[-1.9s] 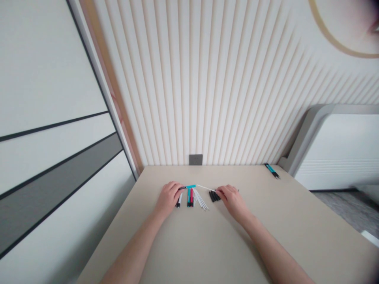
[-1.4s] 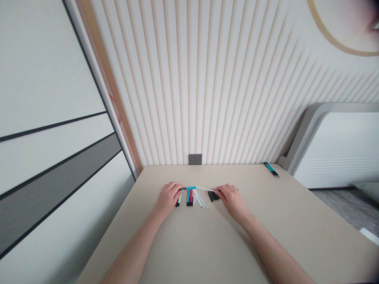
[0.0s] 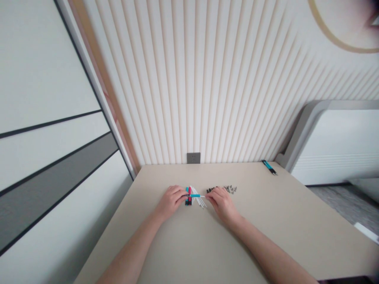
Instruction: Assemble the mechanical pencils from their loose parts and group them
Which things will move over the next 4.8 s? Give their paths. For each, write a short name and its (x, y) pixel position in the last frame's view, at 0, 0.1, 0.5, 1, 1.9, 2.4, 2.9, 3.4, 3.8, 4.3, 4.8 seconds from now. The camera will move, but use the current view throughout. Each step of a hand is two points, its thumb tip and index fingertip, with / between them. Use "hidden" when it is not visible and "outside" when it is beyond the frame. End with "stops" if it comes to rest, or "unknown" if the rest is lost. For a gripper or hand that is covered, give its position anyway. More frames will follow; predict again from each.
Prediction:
right hand: (208, 197)/(206, 199) (208, 197)/(206, 199) (208, 194)/(208, 197) (208, 195)/(208, 196) (209, 194)/(207, 194) (226, 186)/(223, 187) (225, 188)/(225, 191) (219, 187)/(217, 188) (215, 191)/(213, 192) (213, 192)/(211, 194) (212, 193)/(210, 195)

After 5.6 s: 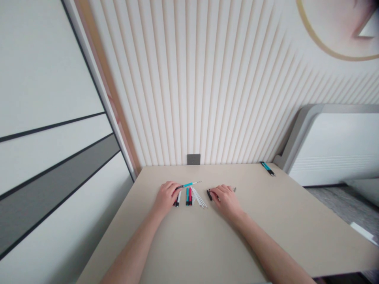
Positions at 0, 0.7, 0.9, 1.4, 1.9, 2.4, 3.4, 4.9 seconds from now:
turquoise pencil barrel: (186, 185) (185, 184) (187, 186) (189, 188) (191, 190) (196, 195) stops
white inner lead tube: (196, 182) (195, 180) (197, 183) (199, 186) (201, 189) hidden hidden hidden
black pencil grip: (210, 196) (206, 195) (208, 192) (212, 188) (211, 188) (207, 195) stops
left hand: (181, 189)/(182, 188) (180, 188)/(181, 187) (181, 189)/(183, 188) (184, 191)/(185, 190) (186, 194)/(187, 192) (191, 198)/(191, 197) (192, 200)/(193, 199) (190, 197)/(191, 196)

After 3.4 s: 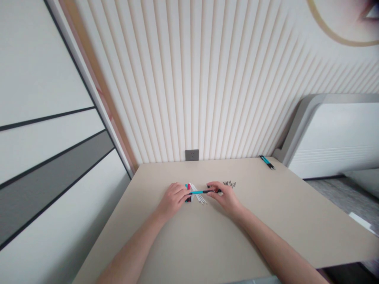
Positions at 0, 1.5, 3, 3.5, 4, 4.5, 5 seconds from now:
turquoise pencil barrel: (197, 192) (195, 191) (195, 189) (194, 189) (193, 185) (194, 187) (194, 188)
black pencil grip: (207, 192) (205, 191) (206, 187) (205, 188) (204, 184) (205, 186) (206, 186)
left hand: (190, 196)/(191, 195) (189, 194)/(189, 192) (186, 192)/(187, 189) (186, 191)/(187, 189) (184, 190)/(185, 188) (185, 191)/(186, 189) (186, 193)/(186, 191)
right hand: (209, 193)/(207, 187) (209, 193)/(207, 191) (233, 177)/(231, 177) (228, 181)/(227, 182) (218, 181)/(216, 180) (213, 187)/(211, 186) (213, 187)/(211, 186)

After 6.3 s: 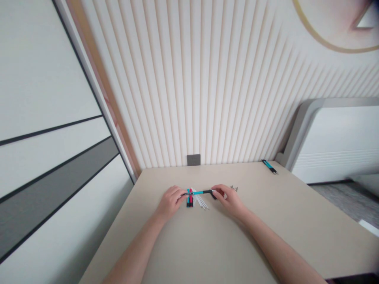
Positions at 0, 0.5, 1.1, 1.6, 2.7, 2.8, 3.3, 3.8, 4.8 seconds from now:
turquoise pencil barrel: (196, 192) (196, 196) (191, 194) (193, 197) (191, 196) (191, 197) (191, 191) (188, 188) (267, 164)
black pencil grip: (207, 192) (207, 196) (196, 206) (193, 214) (191, 214) (191, 215) (193, 207) (198, 201) (270, 170)
silver cone tip: (213, 191) (213, 196) (204, 210) (195, 223) (192, 222) (192, 223) (194, 215) hidden hidden
left hand: (187, 197)/(188, 195) (187, 197)/(188, 194) (190, 193)/(184, 176) (198, 203)/(193, 182) (196, 201)/(191, 183) (196, 201)/(191, 184) (195, 197)/(186, 179) (194, 194)/(194, 188) (178, 188)/(178, 188)
right hand: (214, 192)/(212, 193) (213, 195)/(216, 208) (200, 211)/(204, 225) (203, 209)/(206, 219) (203, 210)/(209, 219) (203, 210)/(209, 218) (203, 210)/(207, 217) (202, 208)/(204, 212) (269, 173)/(271, 176)

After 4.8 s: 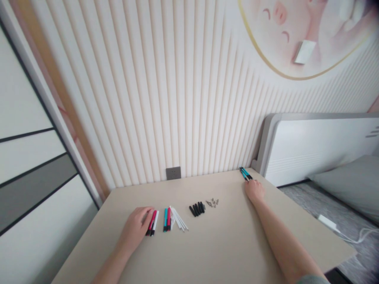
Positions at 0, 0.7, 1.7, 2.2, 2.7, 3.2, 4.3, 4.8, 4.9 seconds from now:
turquoise pencil barrel: (166, 219) (166, 219) (166, 219) (167, 224) (168, 217) (161, 218) (174, 214) stops
red pencil barrel: (169, 219) (169, 219) (169, 219) (169, 219) (175, 225) (171, 228) stops
left hand: (153, 211)/(154, 211) (155, 211)/(155, 212) (163, 227)/(167, 214) (168, 237)/(172, 224) (159, 223)/(166, 220) (157, 217)/(162, 214) (162, 217)/(166, 215) stops
right hand: (247, 182)/(249, 184) (251, 181)/(251, 184) (241, 179)/(240, 177) (177, 220)/(174, 219) (178, 229)/(173, 225) (179, 228)/(174, 226) (185, 213)/(184, 212) stops

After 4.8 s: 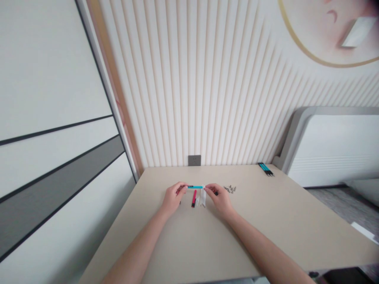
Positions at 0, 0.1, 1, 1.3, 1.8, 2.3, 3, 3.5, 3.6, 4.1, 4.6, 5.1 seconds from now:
turquoise pencil barrel: (195, 187) (196, 188) (190, 184) (192, 186) (193, 188) (193, 189) (195, 190) (192, 188) (192, 187) (186, 183) (186, 182) (194, 189)
white inner lead tube: hidden hidden hidden hidden hidden (200, 194) (200, 194) (200, 196) (200, 195) (202, 184) (202, 185) (203, 190)
left hand: (187, 187)/(189, 187) (187, 188)/(189, 188) (187, 190)/(190, 188) (188, 192)/(190, 189) (188, 193)/(191, 192) (187, 193)/(191, 191) (188, 194)/(192, 192) (185, 190)/(188, 189) (185, 189)/(188, 188) (180, 185)/(184, 184) (179, 185)/(183, 183) (187, 190)/(191, 189)
right hand: (206, 188)/(205, 189) (206, 189)/(205, 190) (197, 202)/(194, 195) (194, 205)/(191, 200) (201, 199)/(197, 195) (200, 201)/(198, 197) (200, 202)/(199, 201) (204, 199)/(204, 202) (204, 198)/(204, 202) (212, 187)/(211, 191) (213, 187)/(212, 190) (208, 191)/(206, 193)

